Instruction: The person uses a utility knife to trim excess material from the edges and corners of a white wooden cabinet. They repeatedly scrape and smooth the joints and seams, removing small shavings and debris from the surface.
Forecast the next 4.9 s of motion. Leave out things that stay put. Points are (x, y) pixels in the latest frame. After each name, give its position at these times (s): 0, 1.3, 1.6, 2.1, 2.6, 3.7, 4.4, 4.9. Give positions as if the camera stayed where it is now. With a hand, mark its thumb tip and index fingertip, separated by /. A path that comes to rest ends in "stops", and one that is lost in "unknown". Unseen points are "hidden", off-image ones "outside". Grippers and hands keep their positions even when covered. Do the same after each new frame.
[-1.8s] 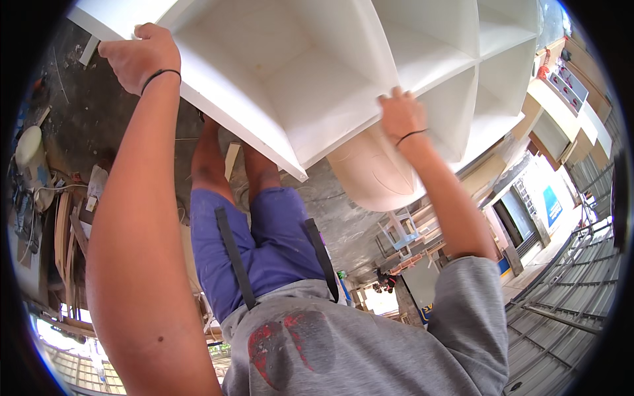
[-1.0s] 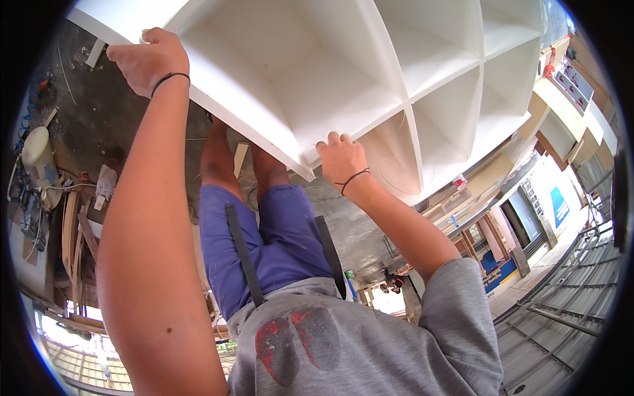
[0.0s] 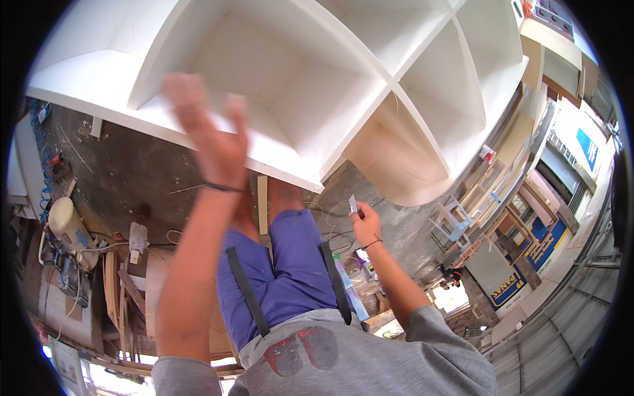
small metal utility knife: (353, 205) (377, 76) (379, 74) (380, 71) (377, 74) (381, 81) (383, 99) (388, 77)
left hand: (237, 98)/(192, 73) (337, 154)/(332, 147) (315, 169)/(314, 169) (142, 110)/(113, 129) (150, 104)/(139, 114) (155, 103)/(143, 121) stops
right hand: (351, 213)/(352, 204) (397, 82)/(381, 75) (397, 81)/(381, 75) (398, 79)/(381, 71) (394, 80)/(380, 73) (396, 87)/(385, 82) (397, 114)/(381, 107) (404, 85)/(388, 81)

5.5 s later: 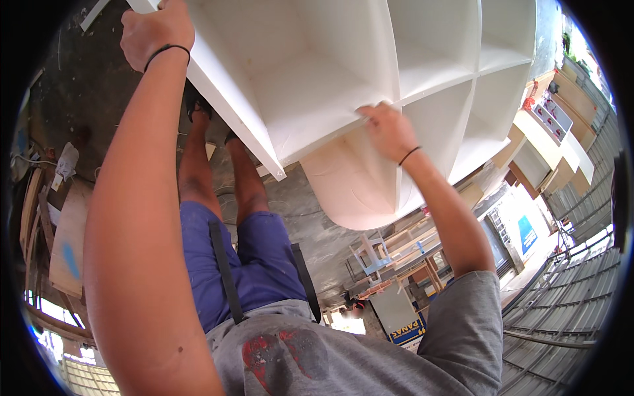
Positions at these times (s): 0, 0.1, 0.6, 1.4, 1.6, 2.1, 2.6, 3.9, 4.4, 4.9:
small metal utility knife: (361, 111) (376, 93) (377, 96) (384, 98) (383, 97) (413, 98) (386, 121) outside outside (379, 95)
right hand: (379, 118)/(368, 106) (389, 108)/(376, 97) (396, 108)/(380, 99) (401, 108)/(388, 100) (400, 108)/(389, 102) (415, 109)/(412, 98) (392, 128)/(387, 119) outside (387, 12)/(360, 2) (396, 103)/(384, 95)

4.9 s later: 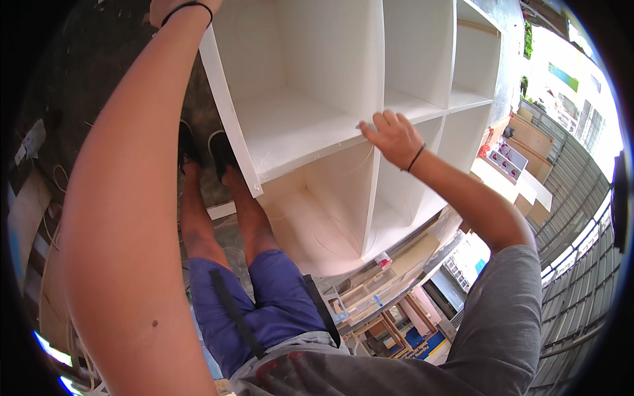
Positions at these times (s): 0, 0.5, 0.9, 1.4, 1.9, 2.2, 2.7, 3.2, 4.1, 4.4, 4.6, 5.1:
small metal utility knife: (360, 126) (360, 74) (357, 29) (354, 29) (364, 64) (370, 124) (360, 88) (363, 107) (363, 5) (364, 114) outside outside
left hand: outside outside outside outside outside outside outside (217, 0)/(197, 4) (216, 5)/(195, 7) (220, 7)/(197, 9) (220, 10)/(199, 12) (217, 13)/(199, 11)
right hand: (376, 134)/(365, 126) (378, 82)/(359, 75) (385, 39)/(361, 28) (382, 48)/(357, 34) (391, 73)/(369, 62) (389, 134)/(371, 123) (382, 101)/(361, 89) (382, 115)/(363, 105) (391, 11)/(368, 4) (375, 118)/(364, 115) outside outside

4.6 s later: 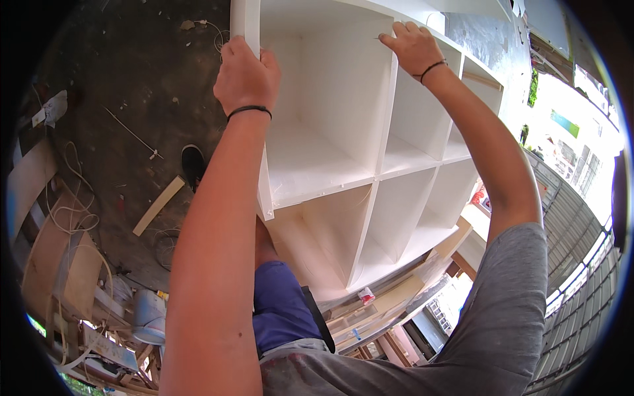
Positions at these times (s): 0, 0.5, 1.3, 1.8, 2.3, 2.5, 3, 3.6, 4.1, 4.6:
small metal utility knife: (379, 38) (383, 29) (368, 155) (382, 25) (372, 109) (380, 26) (370, 74) (394, 19) (387, 67) (391, 41)
left hand: (261, 50)/(243, 47) (259, 52)/(243, 46) (263, 52)/(246, 43) (256, 59)/(238, 47) (255, 57)/(237, 48) (254, 57)/(236, 48) (252, 60)/(236, 48) (257, 60)/(240, 48) stops
right hand: (398, 44)/(387, 40) (400, 38)/(393, 35) (380, 145)/(373, 141) (401, 19)/(385, 19) (388, 115)/(374, 111) (403, 30)/(389, 26) (384, 77)/(378, 78) (411, 23)/(401, 22) (408, 65)/(400, 67) (407, 46)/(397, 46)

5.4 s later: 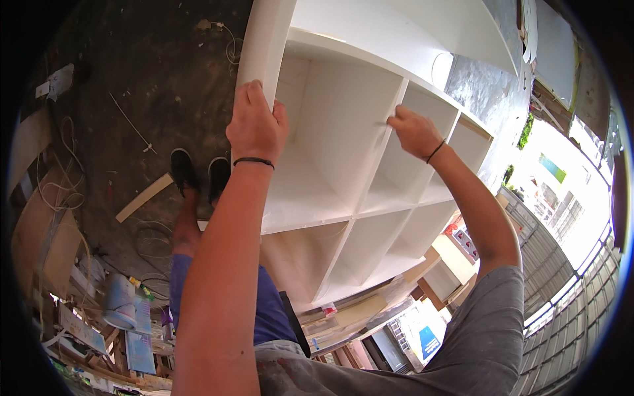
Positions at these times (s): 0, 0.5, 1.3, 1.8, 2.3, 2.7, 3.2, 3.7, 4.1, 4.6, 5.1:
small metal utility knife: (385, 123) (393, 77) (399, 76) (394, 98) (377, 137) (387, 110) (378, 130) (370, 151) (389, 114) (395, 79) (405, 76)
right hand: (401, 126)/(393, 125) (410, 84)/(401, 80) (417, 82)/(408, 78) (406, 105)/(398, 100) (390, 146)/(381, 141) (399, 118)/(391, 113) (389, 135)/(383, 133) (380, 157)/(376, 154) (398, 124)/(391, 116) (414, 92)/(403, 83) (421, 85)/(413, 79)

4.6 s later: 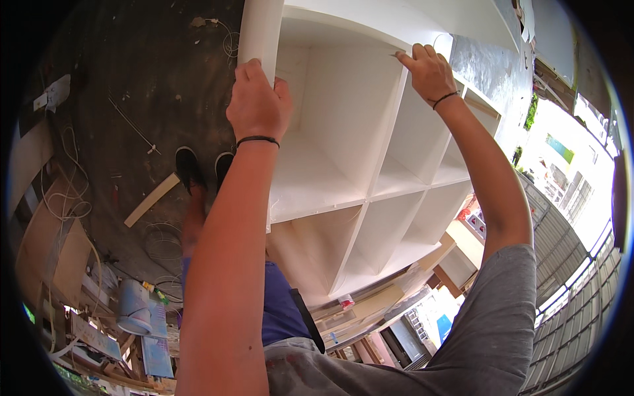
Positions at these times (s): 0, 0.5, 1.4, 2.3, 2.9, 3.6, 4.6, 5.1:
small metal utility knife: (395, 54) (404, 51) (388, 72) (354, 199) (360, 180) (357, 186) (354, 233) (349, 230)
left hand: (274, 78)/(257, 63) (272, 78)/(254, 64) (272, 74)/(254, 62) (265, 73)/(243, 67) (265, 66)/(241, 58) (270, 63)/(251, 53) (266, 69)/(268, 45) (353, 184)/(344, 183)
right hand: (416, 66)/(403, 58) (422, 58)/(413, 53) (408, 86)/(393, 74) (370, 199)/(357, 190) (373, 192)/(361, 180) (368, 197)/(360, 187) (348, 235)/(353, 230) (345, 233)/(348, 228)

